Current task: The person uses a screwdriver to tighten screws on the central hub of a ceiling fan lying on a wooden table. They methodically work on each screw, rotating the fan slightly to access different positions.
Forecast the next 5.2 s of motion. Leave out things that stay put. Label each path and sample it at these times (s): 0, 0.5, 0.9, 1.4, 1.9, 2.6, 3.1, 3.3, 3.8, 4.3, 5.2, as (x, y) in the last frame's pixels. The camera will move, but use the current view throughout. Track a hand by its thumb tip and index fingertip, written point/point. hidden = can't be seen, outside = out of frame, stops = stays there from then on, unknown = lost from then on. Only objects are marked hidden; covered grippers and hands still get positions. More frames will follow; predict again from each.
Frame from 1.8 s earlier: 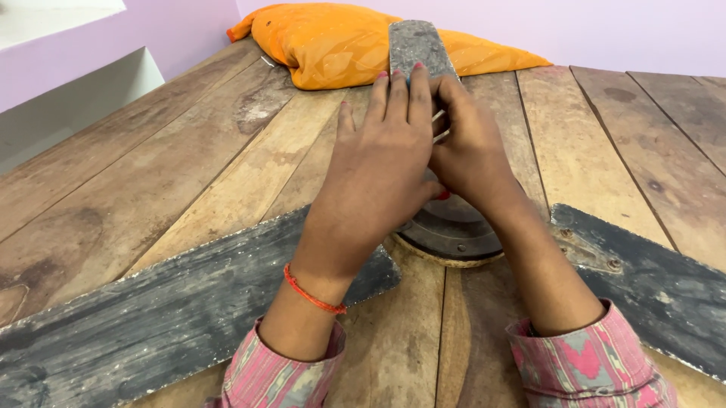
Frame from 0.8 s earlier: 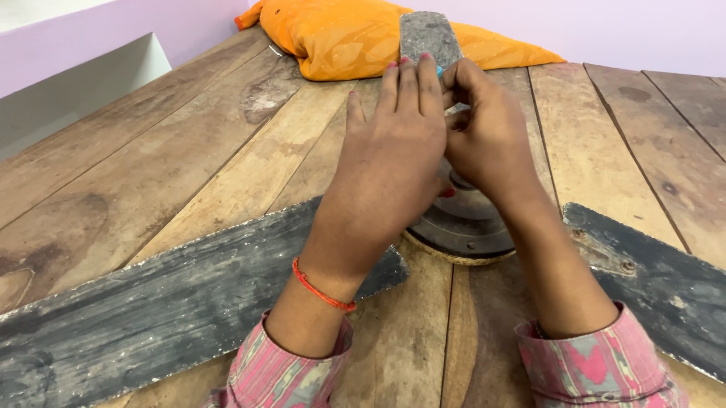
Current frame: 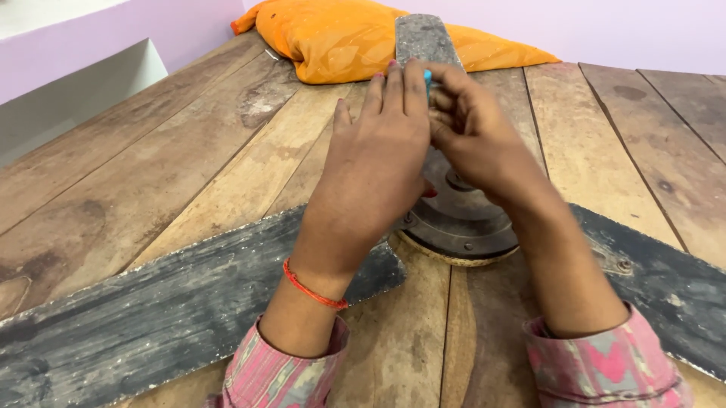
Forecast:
blue-handled screwdriver: (428, 84) (407, 84) (429, 84) (430, 94) (429, 95) (427, 96) (438, 80) (441, 81) (442, 79) (440, 80) (420, 88)
left hand: (407, 157)/(410, 59) (423, 168)/(413, 52) (418, 179)/(415, 53) (421, 187)/(408, 56) (410, 173)/(418, 57) (426, 180)/(408, 53) (458, 186)/(420, 29) (448, 183)/(424, 42) (455, 186)/(425, 39) (457, 183)/(424, 38) (430, 174)/(412, 37)
right hand: (422, 126)/(416, 78) (413, 105)/(428, 108) (412, 131)/(415, 80) (419, 124)/(425, 95) (411, 108)/(418, 96) (419, 134)/(428, 117) (409, 116)/(418, 104) (413, 115)/(422, 108) (414, 108)/(426, 107) (410, 110)/(422, 108) (407, 114)/(408, 111)

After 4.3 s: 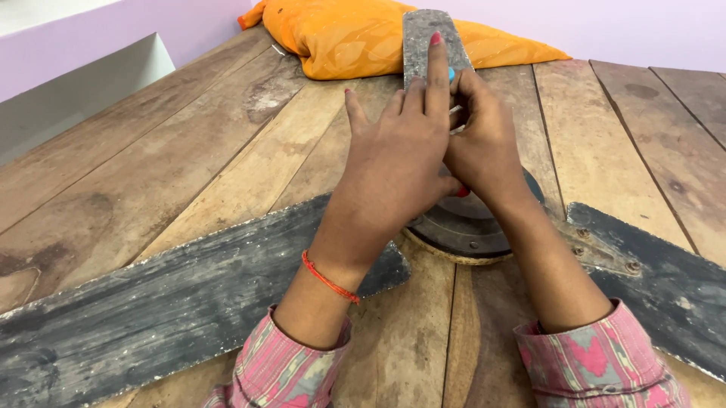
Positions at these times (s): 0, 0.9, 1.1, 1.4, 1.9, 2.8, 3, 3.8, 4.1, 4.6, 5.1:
blue-handled screwdriver: (450, 79) (430, 87) (428, 74) (423, 77) (415, 82) (412, 87) (411, 86) (424, 97) (417, 78) (419, 71) (419, 72)
left hand: (466, 183)/(435, 37) (439, 174)/(423, 36) (434, 166)/(417, 30) (422, 159)/(419, 46) (412, 142)/(416, 48) (414, 135)/(416, 47) (412, 133)/(414, 45) (428, 167)/(421, 41) (433, 161)/(440, 37) (440, 163)/(439, 38) (445, 163)/(438, 45)
right hand: (420, 109)/(432, 107) (417, 113)/(417, 110) (416, 113)/(408, 101) (411, 110)/(408, 104) (409, 107)/(423, 101) (409, 105)/(421, 99) (414, 109)/(421, 97) (409, 117)/(406, 92) (423, 126)/(412, 83) stops

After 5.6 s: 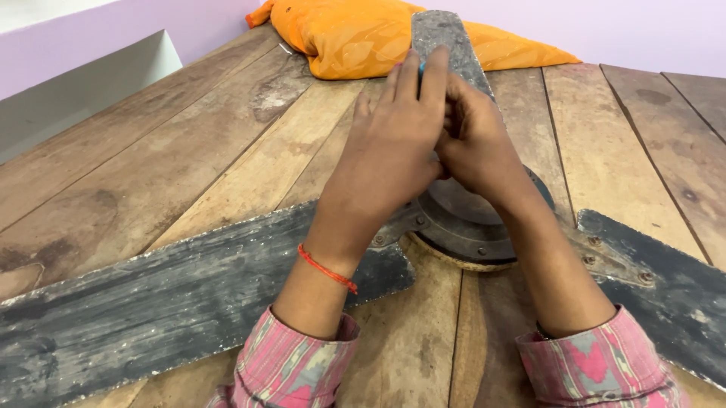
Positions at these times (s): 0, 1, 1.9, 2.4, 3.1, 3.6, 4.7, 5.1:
blue-handled screwdriver: (421, 71) (411, 72) hidden hidden hidden (430, 78) (440, 87) (439, 89)
left hand: (436, 157)/(441, 47) (404, 128)/(429, 48) (434, 145)/(441, 43) (440, 138)/(432, 24) (414, 135)/(419, 27) (402, 141)/(417, 40) (407, 143)/(423, 52) (424, 146)/(420, 35)
right hand: (420, 126)/(411, 87) (412, 114)/(427, 96) (427, 127)/(423, 80) (429, 107)/(443, 34) (417, 114)/(435, 28) (422, 102)/(437, 44) (432, 92)/(456, 56) (420, 119)/(429, 49)

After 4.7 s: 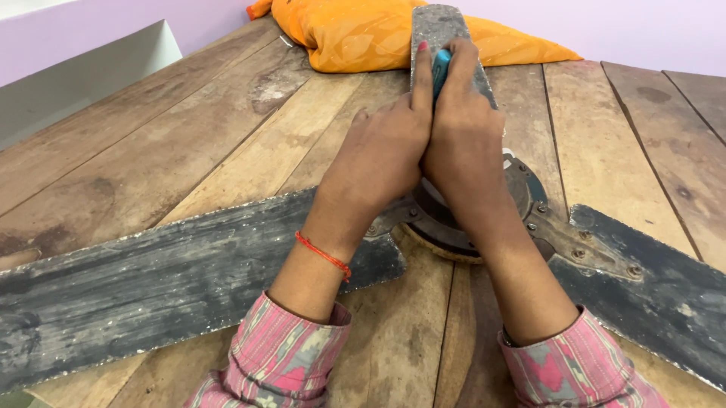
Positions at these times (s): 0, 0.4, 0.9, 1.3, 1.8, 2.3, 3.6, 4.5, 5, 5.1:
blue-handled screwdriver: (438, 82) (437, 83) (416, 63) (420, 64) (425, 65) (431, 66) (443, 74) (467, 97) (462, 97) (460, 97)
left hand: (405, 138)/(421, 46) (421, 141)/(418, 29) (429, 150)/(434, 28) (408, 139)/(427, 26) (402, 135)/(418, 33) (405, 130)/(416, 33) (439, 178)/(430, 48) (452, 177)/(430, 40) stops
right hand: (429, 86)/(453, 50) (417, 114)/(427, 43) (423, 123)/(434, 31) (418, 103)/(410, 86) (410, 106)/(426, 97) (410, 107)/(425, 96) (423, 99)/(444, 66) (443, 103)/(503, 42) (439, 107)/(485, 45) (436, 108)/(481, 44)

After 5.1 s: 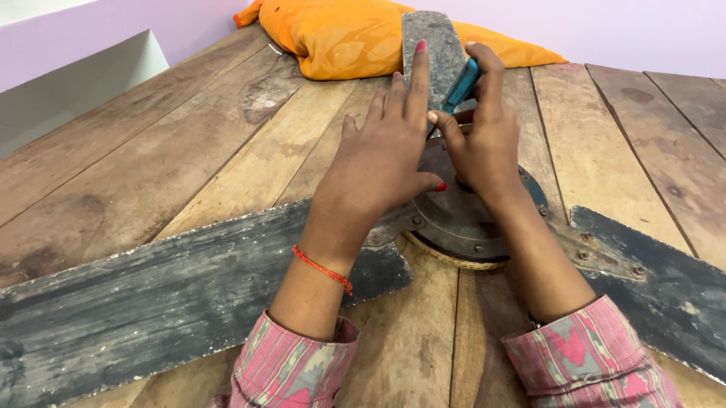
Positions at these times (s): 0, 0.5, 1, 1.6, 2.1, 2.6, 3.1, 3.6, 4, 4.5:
blue-handled screwdriver: (453, 102) (441, 87) (440, 75) (437, 66) (431, 60) (437, 80) (441, 80) (435, 78) (438, 87) (431, 80)
left hand: (443, 183)/(423, 47) (445, 187)/(428, 56) (447, 188)/(430, 62) (448, 190)/(431, 64) (446, 191)/(428, 65) stops
right hand: (429, 113)/(472, 49) (439, 107)/(445, 32) (428, 80)/(446, 22) (424, 71)/(453, 25) (415, 76)/(432, 16) (431, 87)/(445, 19) (430, 85)/(448, 44) (425, 89)/(446, 17) (426, 95)/(448, 21) (425, 93)/(446, 14)

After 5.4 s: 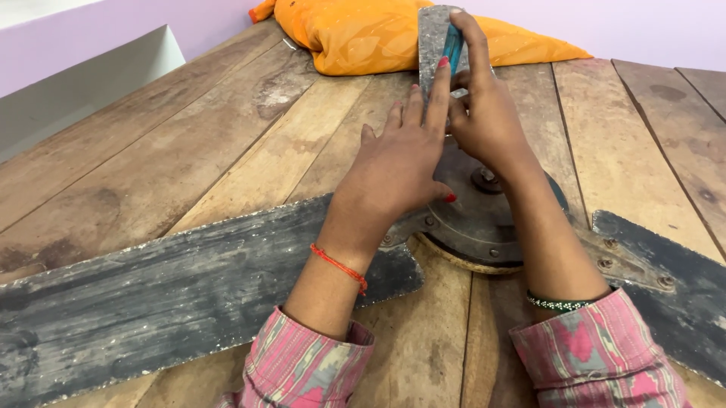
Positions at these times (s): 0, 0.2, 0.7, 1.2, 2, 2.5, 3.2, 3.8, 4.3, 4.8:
blue-handled screwdriver: (451, 66) (453, 68) (456, 79) (462, 83) (599, 53) (617, 53) (610, 55) (611, 45) (562, 61) (544, 69)
dark three-blade ceiling fan: (487, 206) (487, 206) (487, 206) (487, 206) (487, 206) (488, 197) (487, 200) (499, 195) stops
right hand: (443, 91)/(462, 14) (444, 81)/(464, 16) (452, 86)/(474, 19) (456, 92)/(496, 15) (592, 64)/outside (614, 65)/(724, 4) (614, 74)/outside (609, 61)/outside (551, 69)/(604, 0) (533, 75)/(576, 12)

